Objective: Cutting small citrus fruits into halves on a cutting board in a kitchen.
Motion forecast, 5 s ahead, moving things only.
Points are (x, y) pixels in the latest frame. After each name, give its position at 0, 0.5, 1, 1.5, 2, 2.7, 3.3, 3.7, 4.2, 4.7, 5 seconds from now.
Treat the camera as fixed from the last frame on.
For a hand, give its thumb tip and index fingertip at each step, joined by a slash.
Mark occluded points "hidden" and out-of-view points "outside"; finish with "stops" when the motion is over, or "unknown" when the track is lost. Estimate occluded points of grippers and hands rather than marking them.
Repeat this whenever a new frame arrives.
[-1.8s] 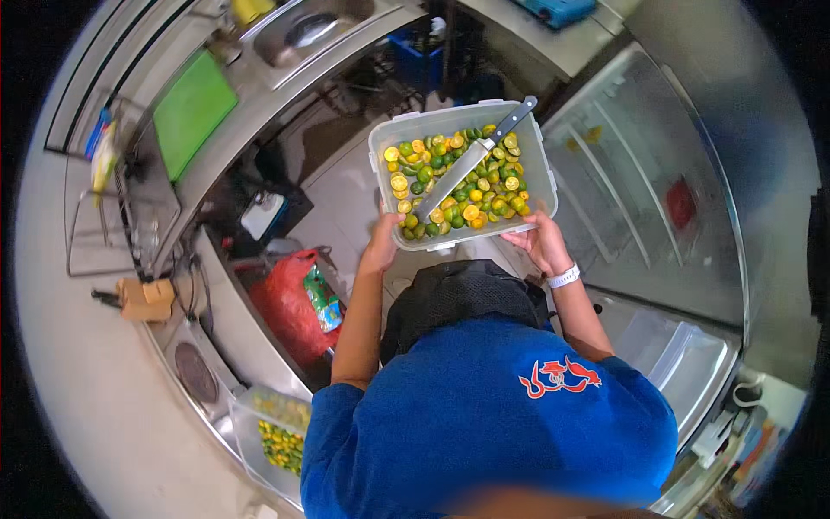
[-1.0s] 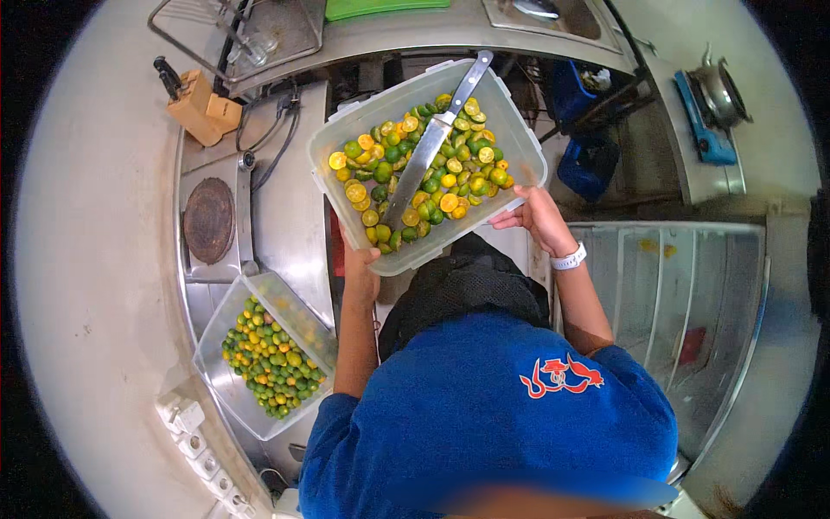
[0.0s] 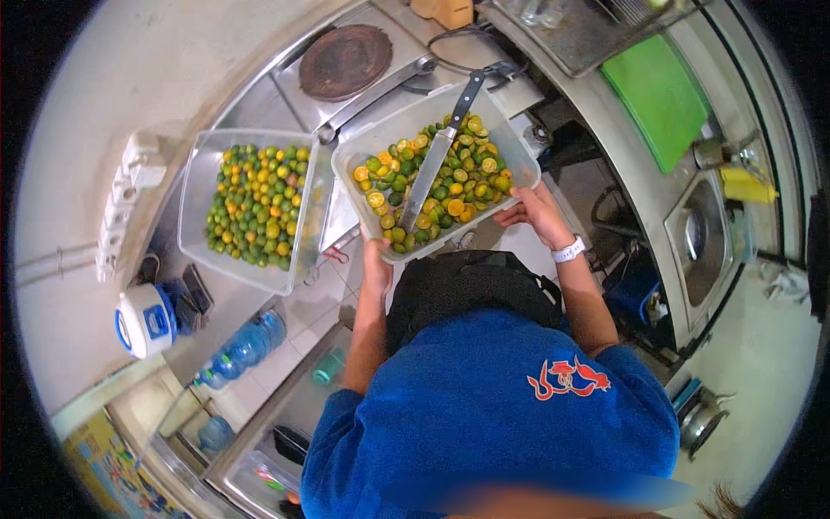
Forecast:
clear plastic tub of halved citrus: (434, 173) (415, 171) (417, 173) (417, 167) (414, 166) (408, 138) (359, 61) (346, 50) stops
long black-handled knife: (440, 148) (418, 147) (418, 149) (433, 152) (523, 106) (541, 67) (473, 9) (454, 10) (497, 70) (546, 108) (596, 147)
clear plastic tub of whole citrus: (254, 208) (254, 208) (254, 208) (254, 208) (254, 208) (254, 208) (254, 208) (254, 208) (253, 203) (312, 219) (356, 192)
left hand: (378, 238)/(383, 219) (371, 239)/(372, 219) (381, 241)/(353, 217) (373, 234)/(373, 215) (371, 236)/(376, 222) (364, 227)/(359, 200) (306, 129)/(305, 110) (253, 128)/(235, 130) (320, 210)/(315, 199) (395, 205)/(388, 199) (438, 139)/(428, 139)
right hand: (515, 190)/(513, 175) (498, 168)/(497, 165) (461, 110)/(446, 87) (467, 119)/(455, 111) (544, 156)/(551, 160) (531, 120)/(524, 117) (466, 48)/(465, 59) (444, 45)/(443, 51) (490, 106)/(484, 107) (558, 158)/(554, 154) (598, 186)/(595, 185)

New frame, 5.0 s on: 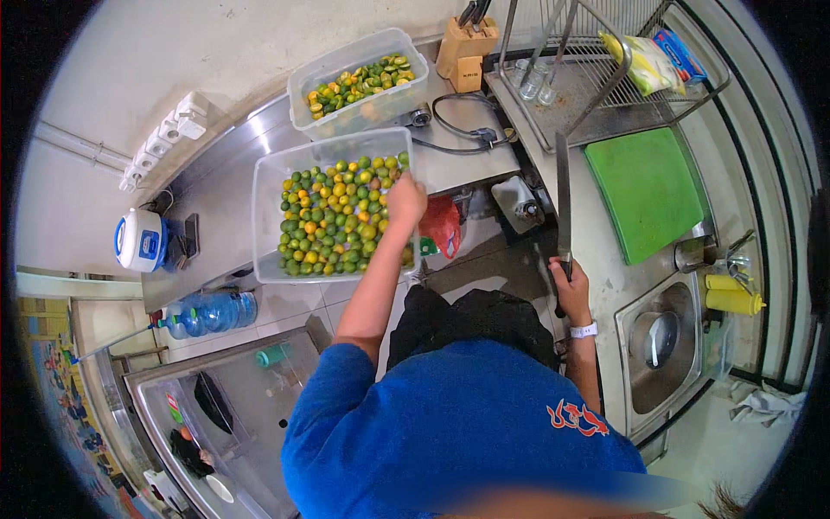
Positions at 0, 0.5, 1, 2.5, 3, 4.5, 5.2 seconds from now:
long black-handled knife: (564, 227) (595, 246) (609, 261) (643, 258) (643, 258) (643, 258) (630, 269)
clear plastic tub of whole citrus: (336, 208) (376, 194) (379, 198) stops
left hand: (416, 185)/(411, 183) (459, 146)/(450, 150) (463, 159)/(441, 153) (665, 308)/(678, 304) (671, 334)/(673, 332) (604, 241)/(601, 215) (595, 241)/(601, 215)
right hand: (554, 265)/(554, 264) (580, 288)/(579, 287) (605, 296)/(611, 302) (719, 312)/(719, 310) (677, 343)/(680, 336) (636, 288)/(644, 283) (614, 311)/(614, 310)

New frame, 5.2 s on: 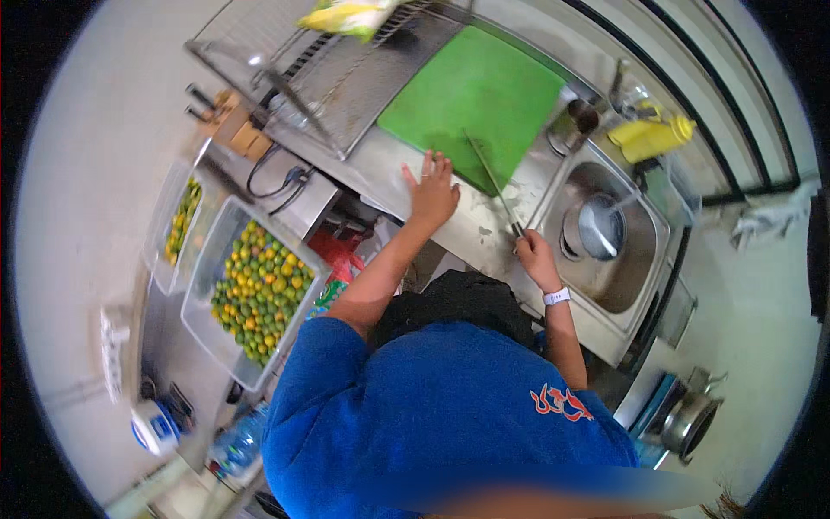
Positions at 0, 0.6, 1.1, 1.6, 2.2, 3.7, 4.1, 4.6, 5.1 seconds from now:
long black-handled knife: (501, 197) (531, 233) (546, 214) (619, 264) (618, 252) (621, 221) (537, 180) (507, 180) (493, 174)
small yellow citrus fruit: hidden hidden hidden hidden hidden hidden hidden (286, 271) (264, 246)
left hand: (455, 190)/(445, 162) (454, 193)/(446, 163) (450, 205)/(440, 177) (473, 205)/(472, 184) (606, 237)/(595, 233) (297, 267)/(289, 261) (269, 306)/(258, 301) (298, 279)/(285, 269) (265, 252)/(262, 240)
right hand: (518, 242)/(521, 238) (523, 276)/(515, 282) (533, 250)/(525, 257) (599, 285)/(602, 289) (598, 285)/(604, 282) (592, 244)/(592, 244) (529, 227)/(531, 223) (506, 225)/(508, 219) (490, 221)/(494, 215)

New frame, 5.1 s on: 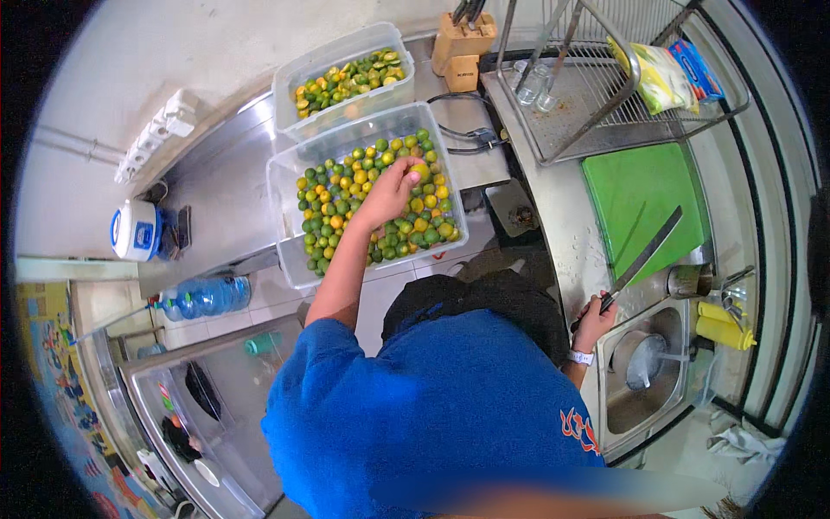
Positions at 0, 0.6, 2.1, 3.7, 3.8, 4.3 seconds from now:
long black-handled knife: (632, 270) (626, 298) (618, 286) (630, 238) (622, 251) (616, 262)
small yellow citrus fruit: (419, 171) (595, 209) (618, 233) (622, 234) (619, 232) (625, 235)
left hand: (417, 177)/(419, 164) (592, 221)/(594, 201) (615, 236)/(613, 230) (618, 239)/(615, 232) (617, 237)/(614, 231) (619, 236)/(618, 225)
right hand: (595, 298)/(600, 295) (600, 325)/(605, 322) (602, 327)/(601, 329) (614, 275)/(615, 281) (606, 289)/(608, 294) (602, 296)/(601, 304)

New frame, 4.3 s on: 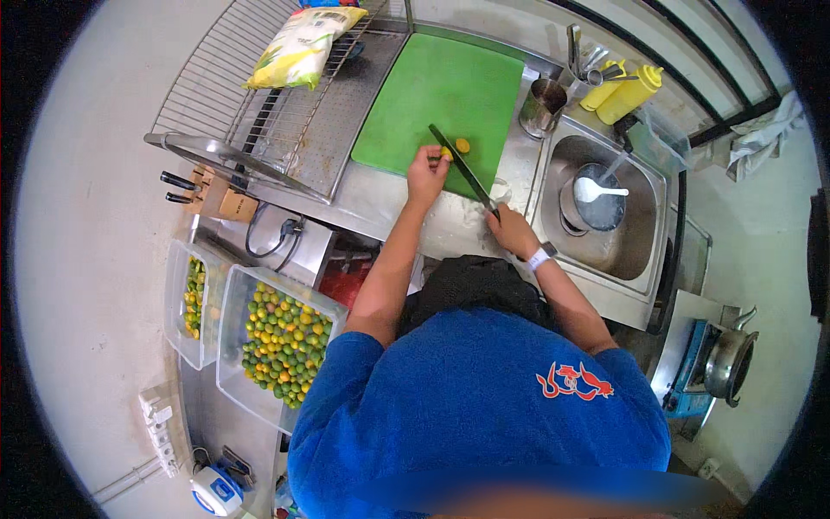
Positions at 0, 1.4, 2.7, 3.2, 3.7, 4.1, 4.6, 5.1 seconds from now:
long black-handled knife: (469, 176) (513, 150) (502, 165) (504, 170) (515, 171) (509, 178) (499, 191) (493, 195)
small yellow citrus fruit: (453, 151) (222, 314) hidden hidden hidden hidden hidden hidden
small yellow citrus fruit: hidden hidden hidden hidden (240, 324) (403, 180) (459, 151) (459, 154)
left hand: (448, 159)/(439, 151) (222, 304)/(223, 307) (273, 334)/(262, 334) (279, 332)/(263, 330) (246, 327)/(241, 326) (406, 193)/(405, 172) (462, 163)/(455, 148) (463, 165)/(452, 154)
right hand: (488, 213)/(499, 216) (523, 183)/(530, 197) (516, 195)/(524, 209) (517, 201)/(523, 213) (524, 201)/(531, 213) (516, 210)/(521, 222) (511, 233)/(520, 241) (509, 241)/(520, 246)

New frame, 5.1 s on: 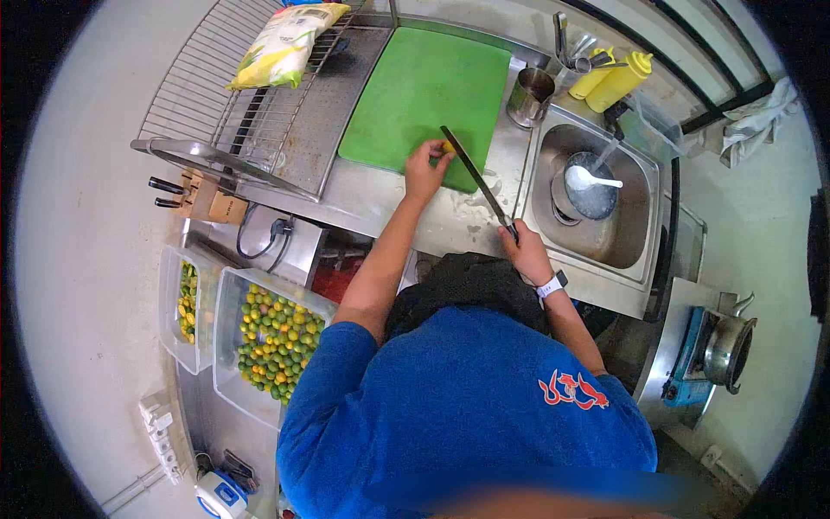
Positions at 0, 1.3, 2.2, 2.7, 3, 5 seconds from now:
long black-handled knife: (482, 187) (490, 189) (481, 175) (471, 170) (464, 163) (478, 155)
small yellow citrus fruit: (447, 147) (451, 148) (452, 148) (449, 146) (442, 141) (318, 244)
black faucet handle: (615, 112) (615, 112) (615, 112) (615, 112) (615, 112) (622, 140)
left hand: (451, 158)/(441, 147) (452, 157)/(443, 146) (454, 160)/(447, 150) (451, 157)/(442, 148) (445, 152)/(437, 143) (338, 232)/(321, 225)
right hand: (501, 233)/(512, 237) (506, 236)/(519, 239) (499, 219)/(510, 219) (487, 214)/(498, 215) (479, 202)/(491, 203) (624, 145)/(627, 141)

